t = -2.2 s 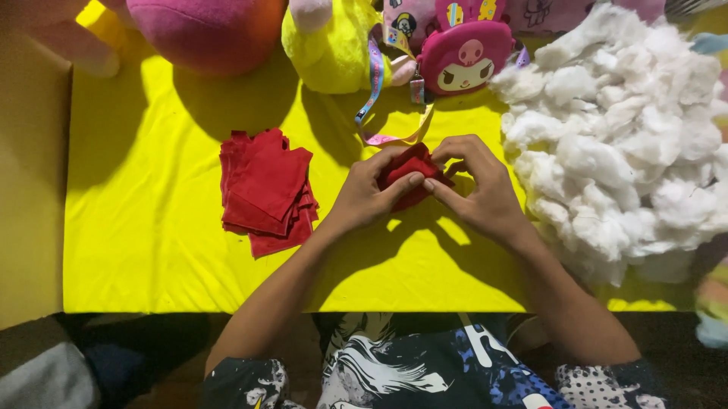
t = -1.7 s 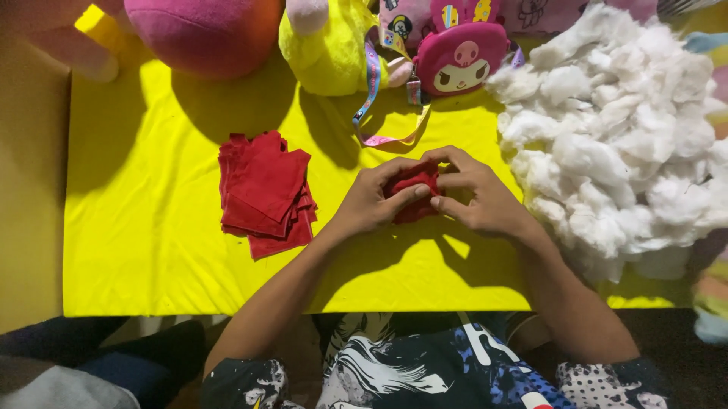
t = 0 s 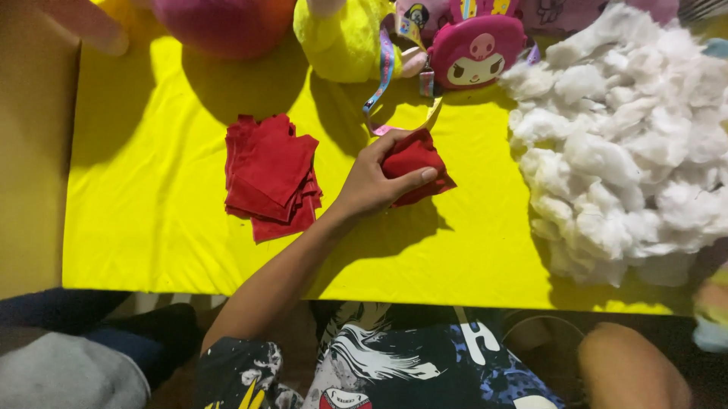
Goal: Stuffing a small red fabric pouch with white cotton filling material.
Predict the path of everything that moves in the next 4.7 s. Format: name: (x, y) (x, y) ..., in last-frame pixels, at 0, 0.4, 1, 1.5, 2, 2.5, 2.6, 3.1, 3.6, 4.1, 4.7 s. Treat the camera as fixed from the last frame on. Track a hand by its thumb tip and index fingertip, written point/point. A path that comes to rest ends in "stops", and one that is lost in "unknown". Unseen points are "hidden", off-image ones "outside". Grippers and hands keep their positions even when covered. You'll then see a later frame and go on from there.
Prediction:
small white cotton tuft: hidden hidden hidden hidden hidden (446, 152) (455, 160) (437, 157) (445, 153) (433, 168) (438, 167)
left hand: (434, 175)/(425, 140) (429, 168)/(422, 140) (416, 167)/(414, 133) (418, 170)/(421, 137) (419, 170)/(421, 136) (421, 160)/(421, 136) (420, 160)/(421, 137) (424, 164)/(424, 137) (425, 165)/(424, 138) (416, 166)/(420, 145) (419, 163)/(422, 145)

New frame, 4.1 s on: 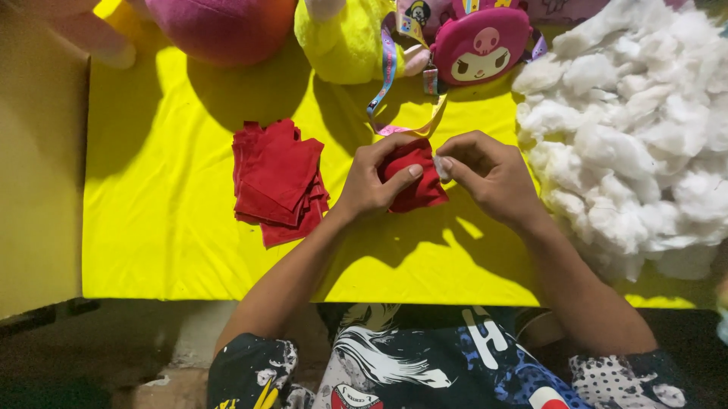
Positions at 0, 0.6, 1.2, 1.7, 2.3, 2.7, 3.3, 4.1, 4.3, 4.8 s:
small white cotton tuft: (441, 167) (447, 166) (437, 164) (439, 166) (435, 158) (428, 165) (429, 166) (443, 147) (445, 149) (433, 159)
left hand: (424, 165)/(428, 143) (427, 162)/(430, 144) (423, 165)/(422, 148) (428, 167)/(438, 163) (427, 164)/(432, 157) (429, 171)/(433, 163) (429, 166)/(431, 153) (417, 172)/(420, 159) (424, 165)/(425, 158) (427, 163)/(429, 155)
right hand: (446, 164)/(440, 149) (441, 165)/(435, 159) (446, 168)/(439, 154) (443, 166)/(438, 156) (440, 169)/(435, 165) (437, 165)/(431, 158) (437, 165)/(429, 153) (454, 149)/(447, 141) (456, 150)/(450, 146) (443, 166)/(437, 155)

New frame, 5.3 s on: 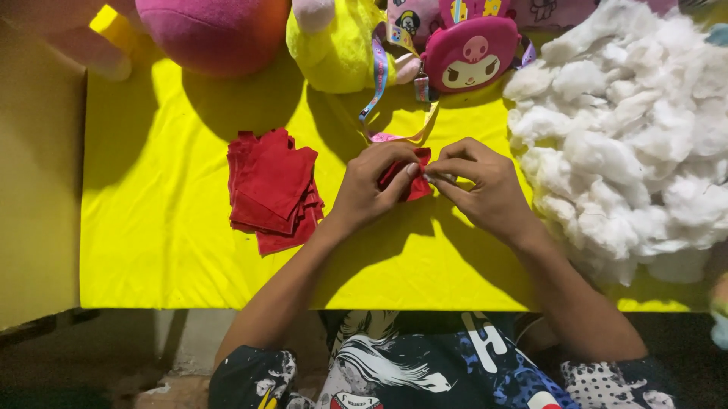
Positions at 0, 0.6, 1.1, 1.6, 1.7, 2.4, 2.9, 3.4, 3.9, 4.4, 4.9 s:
small red fabric pouch: (409, 176) (407, 181) (404, 179) (412, 177) (412, 184) (417, 190) (415, 189) (419, 187) (416, 196) (414, 191) (419, 188)
left hand: (418, 168)/(420, 163) (415, 167)/(421, 163) (411, 169)/(416, 157) (431, 196)/(420, 129) (430, 197)/(427, 139) (422, 199)/(437, 169) (421, 197)/(434, 166) (426, 199)/(439, 160) (408, 165)/(437, 159) (409, 162)/(435, 153) (420, 169)/(428, 160)
right hand: (437, 176)/(427, 168) (428, 180)/(424, 176) (426, 199)/(407, 173) (436, 174)/(425, 161) (435, 172)/(423, 162) (424, 204)/(417, 189) (422, 194)/(422, 180) (425, 191)/(427, 174) (425, 188)/(417, 169) (425, 182)/(424, 169) (431, 175)/(430, 154)

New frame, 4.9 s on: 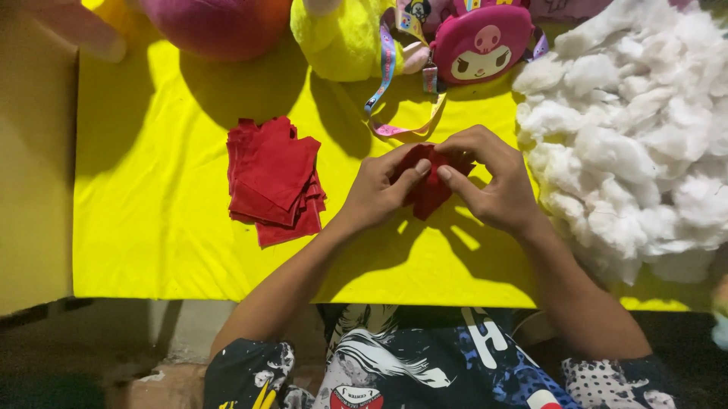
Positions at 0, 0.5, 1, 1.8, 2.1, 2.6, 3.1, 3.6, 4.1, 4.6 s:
small red fabric pouch: (430, 181) (431, 176) (425, 191) (426, 183) (423, 178) (426, 180) (422, 187) (417, 191) (413, 189) (414, 186)
left hand: (429, 161)/(437, 152) (439, 168)/(427, 175) (428, 164)/(427, 172) (430, 164)/(433, 153) (427, 161)/(434, 149) (432, 170)/(438, 140) (431, 163)/(436, 145) (416, 148)/(424, 161) (409, 148)/(418, 160) (403, 144)/(414, 158)
right hand: (439, 168)/(440, 146) (445, 162)/(456, 151) (439, 169)/(439, 161) (444, 158)/(443, 153) (437, 165)/(435, 152) (439, 163)/(441, 158) (440, 171)/(438, 164) (431, 176)/(435, 171) (429, 184)/(423, 167) (430, 182)/(422, 166)

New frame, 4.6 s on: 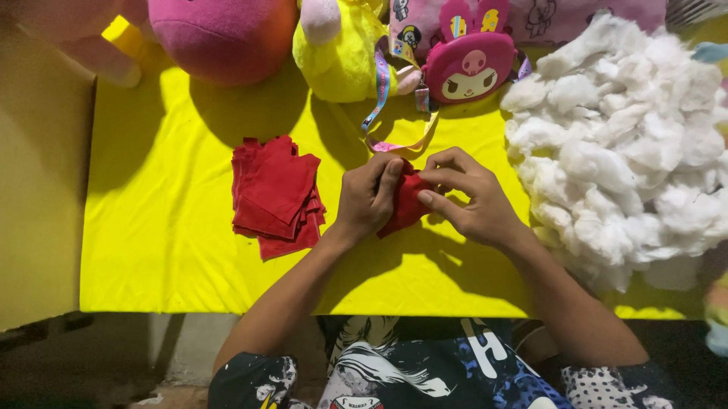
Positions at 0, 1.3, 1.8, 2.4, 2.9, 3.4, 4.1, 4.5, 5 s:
small red fabric pouch: (407, 198) (417, 187) stops
left hand: (396, 159)/(407, 171) (419, 209)/(428, 138) (418, 209)/(430, 140) (418, 208)/(432, 140) (418, 211)/(432, 143) stops
right hand: (423, 194)/(415, 179) (491, 139)/(501, 120) (496, 131)/(513, 107) (493, 132)/(499, 113) (503, 125)/(506, 112) (505, 125)/(502, 123) (520, 117)/(521, 111) (510, 144)/(497, 126) (501, 140)/(496, 131)

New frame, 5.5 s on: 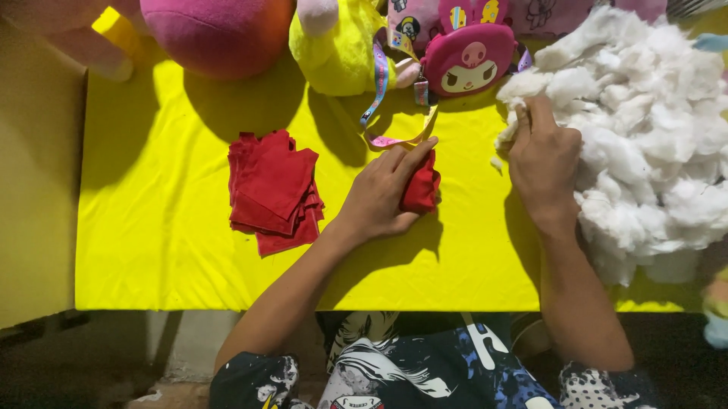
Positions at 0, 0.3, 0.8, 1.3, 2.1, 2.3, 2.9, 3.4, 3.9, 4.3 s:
small white cotton tuft: hidden (530, 104) (501, 114) (478, 130) (468, 131) (447, 148) (414, 181) (431, 174) (419, 171) (445, 156)
left hand: (423, 209)/(433, 139) (422, 209)/(433, 139) (423, 210)/(434, 139) (424, 209)/(435, 141) (424, 207)/(434, 140) (420, 199)/(427, 132) (426, 183)/(433, 144) (424, 175)/(433, 161) (407, 158)/(415, 154) (377, 138)/(381, 130)
right hand: (524, 107)/(520, 112) (534, 101)/(530, 112) (506, 112)/(499, 120) (482, 125)/(477, 132) (478, 136)/(463, 133) (466, 149)/(445, 150) (431, 176)/(420, 167) (436, 172)/(431, 166) (434, 180)/(427, 173) (453, 158)/(450, 145)

